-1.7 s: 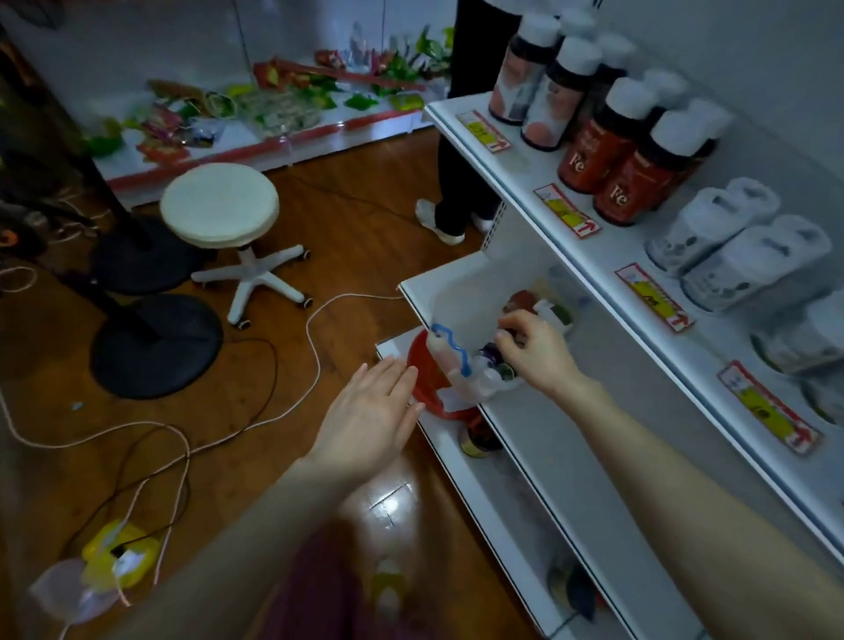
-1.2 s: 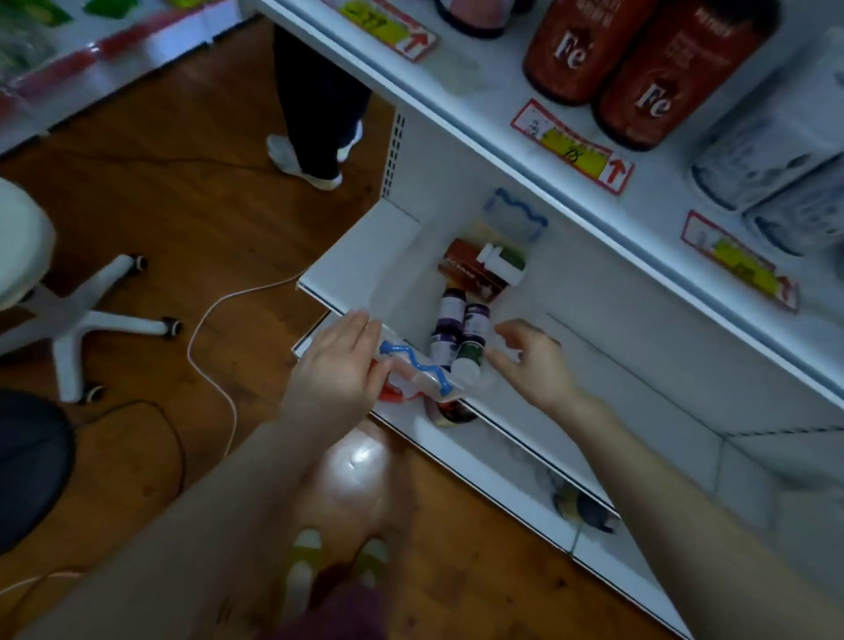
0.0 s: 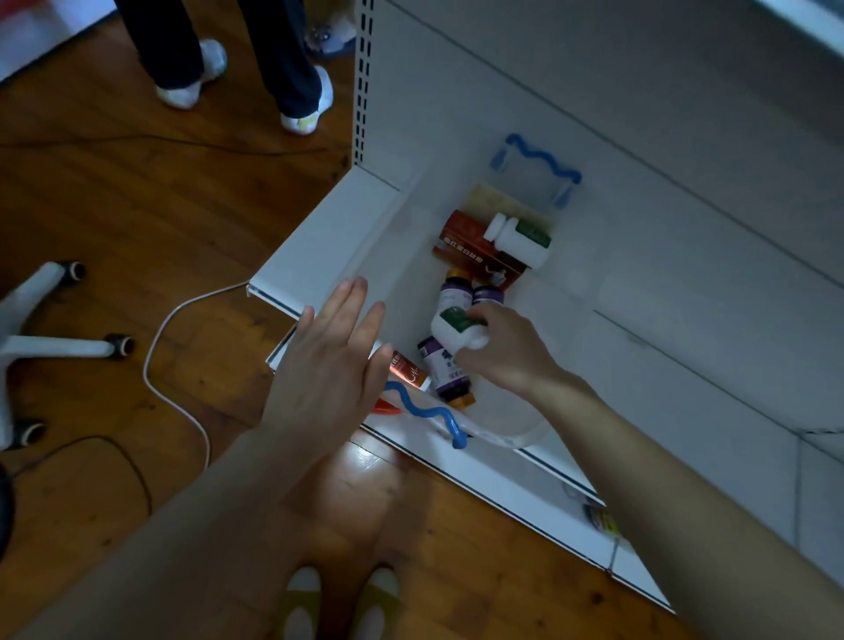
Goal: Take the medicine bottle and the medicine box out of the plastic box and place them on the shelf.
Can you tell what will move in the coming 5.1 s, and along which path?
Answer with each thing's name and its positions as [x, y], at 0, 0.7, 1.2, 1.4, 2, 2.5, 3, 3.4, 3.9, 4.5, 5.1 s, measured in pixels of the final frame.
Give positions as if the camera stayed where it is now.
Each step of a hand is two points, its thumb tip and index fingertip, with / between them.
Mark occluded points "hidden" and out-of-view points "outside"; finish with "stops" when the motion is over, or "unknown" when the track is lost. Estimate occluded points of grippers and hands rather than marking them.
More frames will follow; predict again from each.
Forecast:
white medicine bottle with green label: [458, 330] [543, 364] [538, 363] [537, 363] [538, 364] [574, 379] outside hidden hidden hidden hidden
white medicine bottle with red label: [409, 372] [409, 372] [409, 372] [409, 376] [422, 371] [455, 344] hidden hidden hidden hidden hidden
left hand: [386, 335]/[373, 314] [452, 361]/[469, 301] [391, 378]/[413, 351] [387, 374]/[408, 343] [408, 371]/[416, 341] [439, 363]/[431, 290] outside/[354, 601] unknown
right hand: [453, 349]/[463, 307] [557, 376]/[571, 345] [548, 383]/[560, 349] [545, 383]/[558, 349] [547, 383]/[560, 347] [593, 404]/[616, 370] outside unknown

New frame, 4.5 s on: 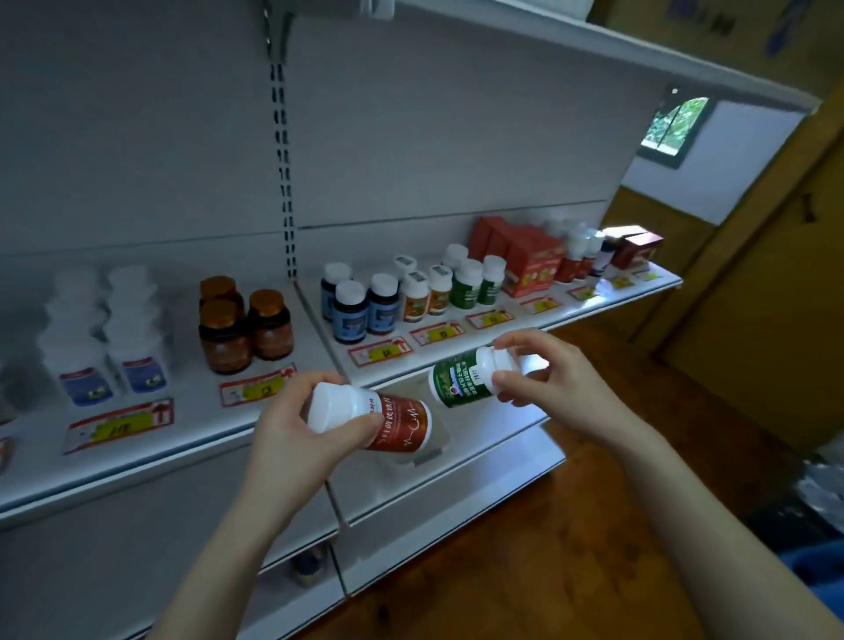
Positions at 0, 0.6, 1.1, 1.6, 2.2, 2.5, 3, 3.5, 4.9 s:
white medicine bottle with green label: [472, 375] [516, 258] [497, 223] [472, 252] [475, 254] stops
white medicine bottle with red label: [374, 420] [473, 300] [523, 274] [520, 277] [510, 281] [519, 260] [545, 241] [620, 259] [577, 207]
left hand: [373, 420]/[354, 390] [475, 308]/[443, 287] [516, 282]/[472, 269] [514, 290]/[470, 276] [489, 295]/[474, 272] [484, 264]/[463, 247] [539, 253]/[506, 242] [602, 260]/[577, 251] [588, 302]/[557, 309]
right hand: [492, 374]/[490, 347] [538, 251]/[539, 229] [508, 202]/[499, 192] [478, 244]/[471, 236] [481, 241]/[474, 234] [524, 252]/[503, 243] [544, 279]/[548, 260] [602, 216]/[603, 216] [562, 200]/[555, 197]

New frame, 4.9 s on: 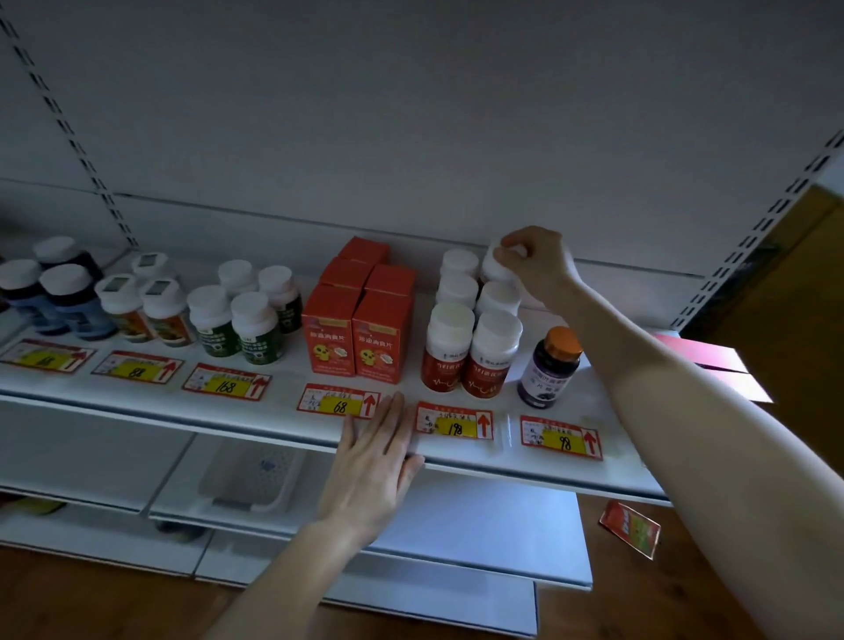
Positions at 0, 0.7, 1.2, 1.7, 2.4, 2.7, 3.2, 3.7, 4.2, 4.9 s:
white medicine bottle with red label: [500, 264] [497, 273] [473, 274] hidden hidden hidden hidden hidden hidden hidden
left hand: [417, 441]/[401, 423] [416, 441]/[398, 414] [264, 426]/[258, 404] outside outside outside outside outside outside outside
right hand: [497, 246]/[501, 238] [491, 257]/[492, 245] [294, 250]/[296, 243] outside outside outside outside outside outside outside

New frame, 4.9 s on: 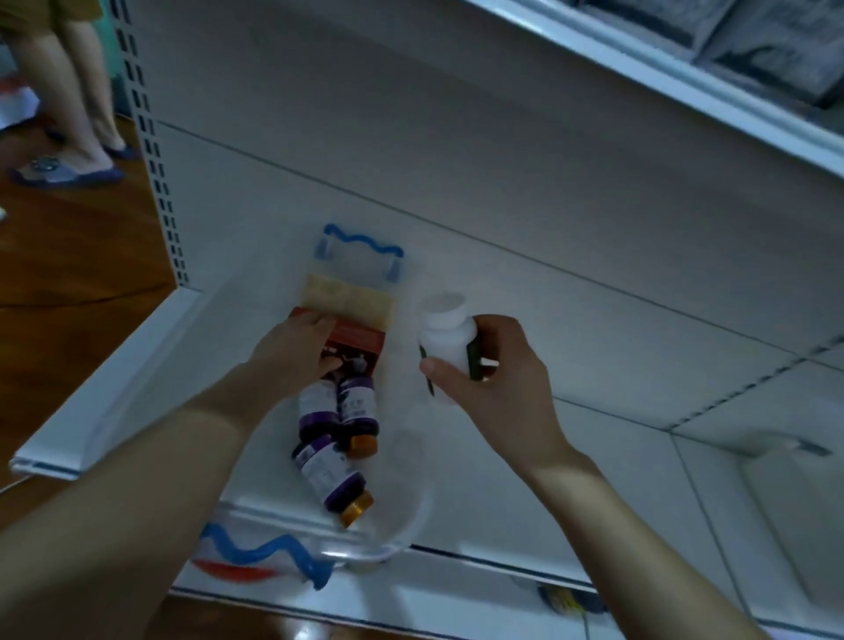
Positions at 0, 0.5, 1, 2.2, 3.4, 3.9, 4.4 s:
white medicine bottle with green label: [448, 343] [451, 344] [444, 341] hidden hidden hidden outside
red medicine box: [340, 343] [343, 346] [347, 333] hidden hidden hidden outside

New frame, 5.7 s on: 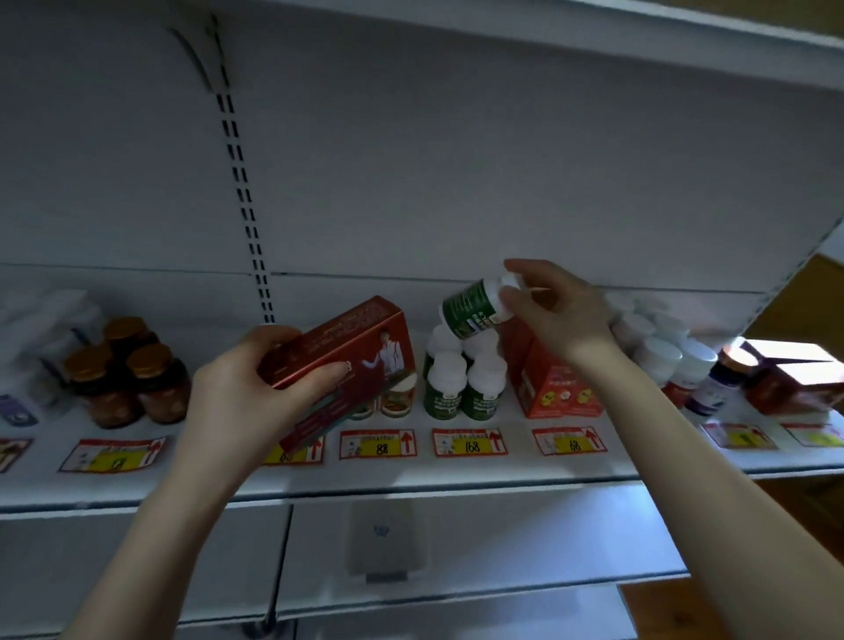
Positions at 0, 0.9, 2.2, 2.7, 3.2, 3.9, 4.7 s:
white medicine bottle with green label: [480, 306] [443, 309] hidden [438, 317] stops
red medicine box: [339, 373] [421, 349] [481, 388] [621, 510] outside outside outside
left hand: [343, 364]/[306, 328] [391, 365]/[338, 333] [414, 356]/[384, 348] [530, 501]/[474, 445] [734, 482]/[693, 427] outside/[834, 418] [831, 459]/[781, 429]
right hand: [507, 284]/[503, 256] [436, 291]/[429, 278] [453, 323]/[438, 299] [613, 415]/[601, 368] outside outside outside/[843, 280]

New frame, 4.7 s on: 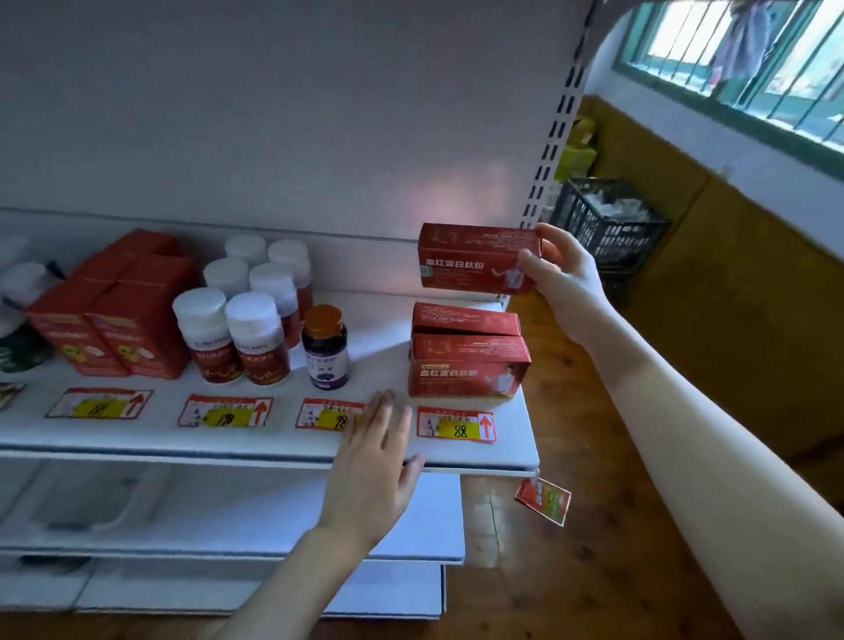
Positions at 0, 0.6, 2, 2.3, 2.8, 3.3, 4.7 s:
red medicine box: [479, 259] [467, 297] [298, 361] hidden hidden hidden hidden
left hand: [420, 457]/[403, 415] [420, 438]/[401, 410] outside outside outside outside outside
right hand: [519, 252]/[527, 228] [499, 306]/[499, 292] outside outside outside outside outside

